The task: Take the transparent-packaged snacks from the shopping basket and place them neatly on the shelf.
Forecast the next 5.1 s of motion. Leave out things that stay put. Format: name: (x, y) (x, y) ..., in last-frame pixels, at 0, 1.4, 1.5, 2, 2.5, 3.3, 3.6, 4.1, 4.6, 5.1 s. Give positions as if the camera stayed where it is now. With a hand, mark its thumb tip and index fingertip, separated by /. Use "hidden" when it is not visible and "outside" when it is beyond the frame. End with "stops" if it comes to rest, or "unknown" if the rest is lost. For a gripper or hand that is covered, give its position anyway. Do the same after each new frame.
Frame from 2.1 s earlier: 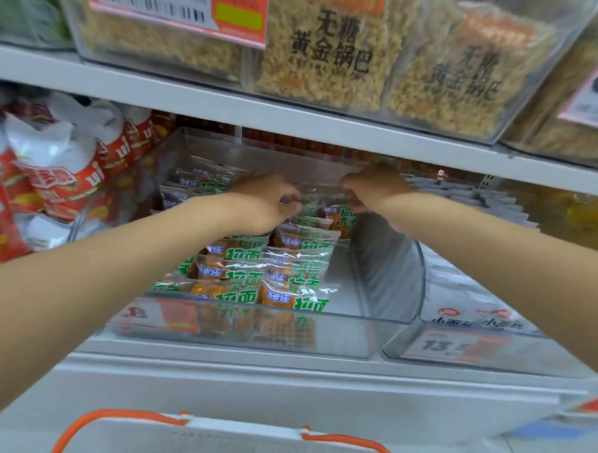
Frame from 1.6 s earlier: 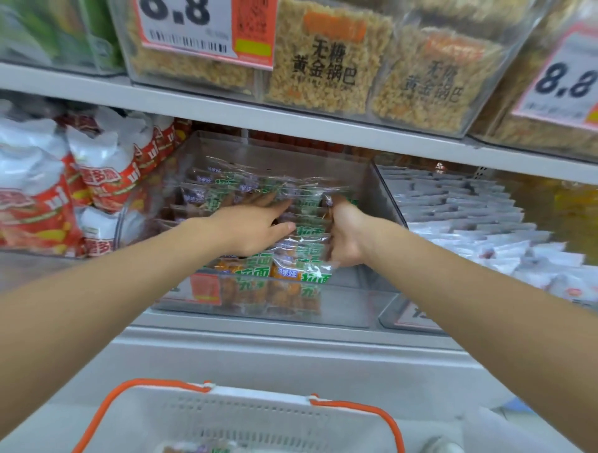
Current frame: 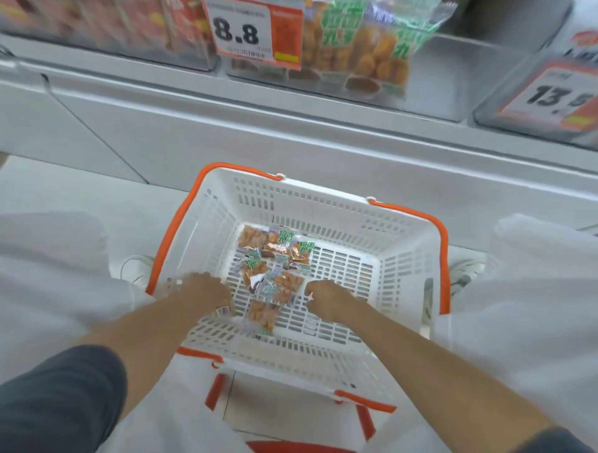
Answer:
clear snack packet with green lettering: (224, 306) (339, 126) (327, 147) (337, 160) outside outside outside outside outside outside
left hand: (215, 296)/(220, 291) (325, 136)/(323, 132) (314, 146)/(314, 132) (332, 161)/(338, 134) outside outside outside outside outside outside
right hand: (311, 300)/(309, 296) (374, 123)/(367, 152) (368, 152)/(363, 148) (350, 160)/(352, 141) outside outside outside outside outside outside

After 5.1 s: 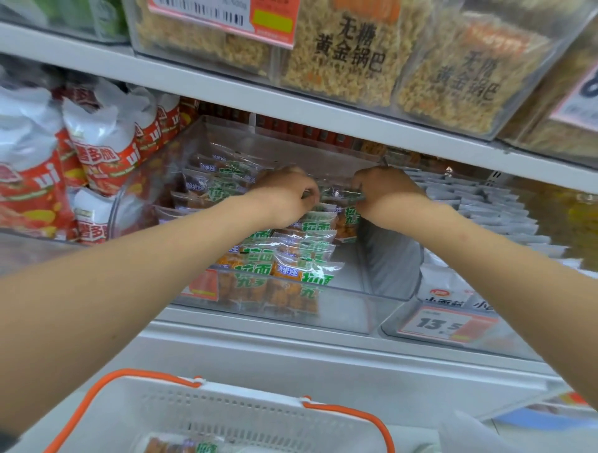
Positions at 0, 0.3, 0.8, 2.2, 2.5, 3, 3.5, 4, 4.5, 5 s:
clear snack packet with green lettering: outside outside outside outside (281, 452) (279, 386) (384, 209) (352, 222) (346, 228) (344, 229)
left hand: (319, 194)/(319, 198) (314, 221)/(303, 223) outside outside/(228, 424) (234, 401)/(240, 415) (262, 394)/(258, 365) (361, 211)/(360, 194) (346, 214)/(333, 207) (341, 209)/(333, 207) (331, 205)/(330, 207)
right hand: (360, 203)/(354, 189) (341, 229)/(334, 222) outside/(231, 452) outside outside (286, 411)/(290, 353) (392, 223)/(384, 191) (365, 220)/(355, 196) (344, 232)/(359, 209) (342, 235)/(347, 196)

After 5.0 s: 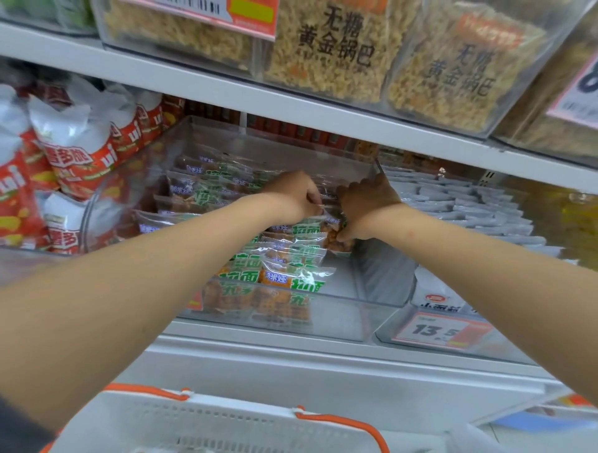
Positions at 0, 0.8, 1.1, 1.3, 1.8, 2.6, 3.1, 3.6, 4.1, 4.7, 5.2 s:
clear snack packet with green lettering: outside outside outside outside outside outside outside outside outside (266, 404) (337, 271)
left hand: (323, 208)/(321, 209) (297, 228)/(294, 210) (299, 237)/(297, 219) (299, 235)/(297, 219) (292, 237)/(292, 225) (201, 411)/(211, 412) outside outside outside outside/(247, 450) (312, 309)/(307, 276)
right hand: (334, 238)/(339, 198) (345, 227)/(345, 200) (357, 212)/(354, 203) (351, 215)/(345, 183) (328, 245)/(328, 259) (251, 399)/(236, 392) outside outside outside (279, 392)/outside (357, 295)/(346, 270)

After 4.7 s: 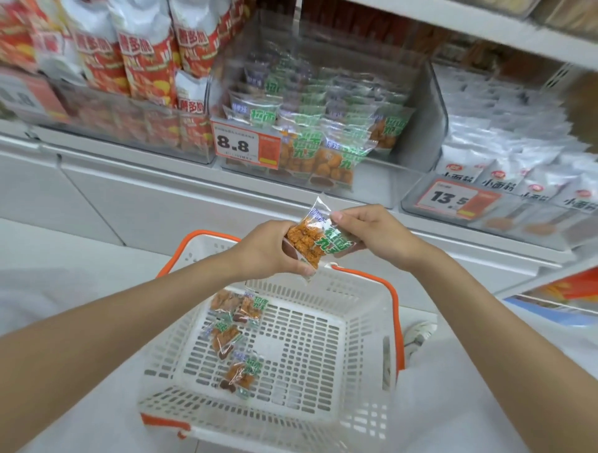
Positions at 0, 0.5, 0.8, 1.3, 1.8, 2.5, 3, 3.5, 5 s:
clear snack packet with green lettering: (318, 237) (382, 140) (421, 90) (386, 129) (385, 128) (385, 132) (387, 131) stops
clear snack packet with green lettering: (241, 374) (241, 374) hidden hidden hidden hidden hidden hidden (261, 334)
left hand: (315, 276)/(307, 253) (360, 159)/(358, 141) (360, 107)/(365, 89) (380, 106)/(379, 104) (379, 105)/(377, 105) (382, 104)/(367, 117) (374, 96)/(369, 111) (341, 124)/(336, 123) (239, 313)/(245, 286)
right hand: (332, 216)/(328, 244) (394, 144)/(388, 128) (431, 90)/(427, 74) (396, 118)/(401, 118) (400, 120)/(407, 111) (408, 112)/(416, 110) (400, 111)/(413, 111) (359, 153)/(356, 155) (261, 329)/(260, 324)

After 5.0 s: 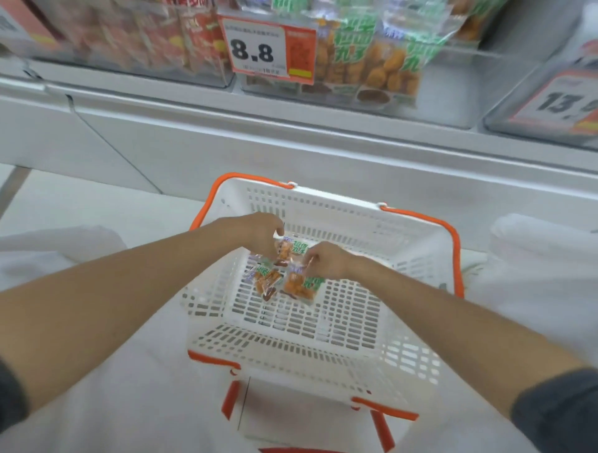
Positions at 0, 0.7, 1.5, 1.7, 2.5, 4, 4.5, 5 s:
clear snack packet with green lettering: (303, 281) (377, 187) outside outside (466, 23) (484, 17) stops
clear snack packet with green lettering: (265, 278) (265, 278) (265, 278) (265, 278) (265, 278) (265, 278) (270, 281) (282, 290)
left hand: (278, 261)/(283, 232) (380, 219)/(379, 210) outside outside outside (266, 226)/(266, 225) (265, 274)/(259, 276) (276, 297)/(266, 300)
right hand: (302, 275)/(301, 270) (373, 123)/(398, 158) outside outside (516, 2)/outside (329, 240)/(330, 238) (322, 285)/(321, 282) (339, 278)/(340, 283)

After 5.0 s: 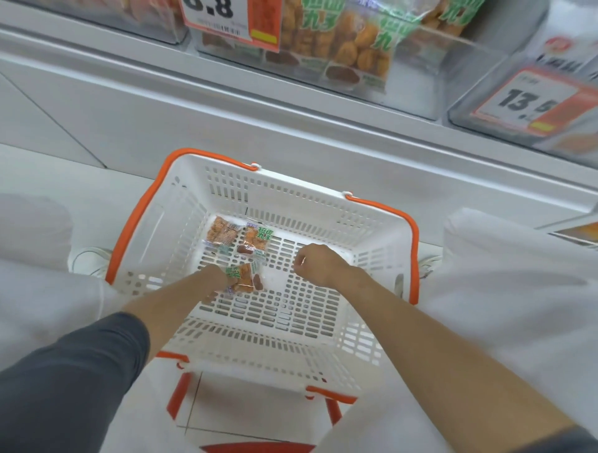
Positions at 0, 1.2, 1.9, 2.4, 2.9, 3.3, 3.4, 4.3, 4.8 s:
clear snack packet with green lettering: (241, 278) (320, 161) (356, 137) outside (435, 20) (433, 25) (435, 24) (440, 31) (440, 31)
left hand: (234, 286)/(223, 289) (312, 129)/(316, 146) (381, 121)/(360, 106) outside (441, 11)/outside (436, 9)/outside outside (235, 212)/(234, 209) (205, 264)/(225, 229)
right hand: (300, 267)/(301, 272) (295, 169)/(302, 175) (370, 142)/(371, 75) outside (462, 14)/outside (460, 15)/outside (462, 13)/outside (307, 225)/(299, 223) (292, 254)/(287, 254)

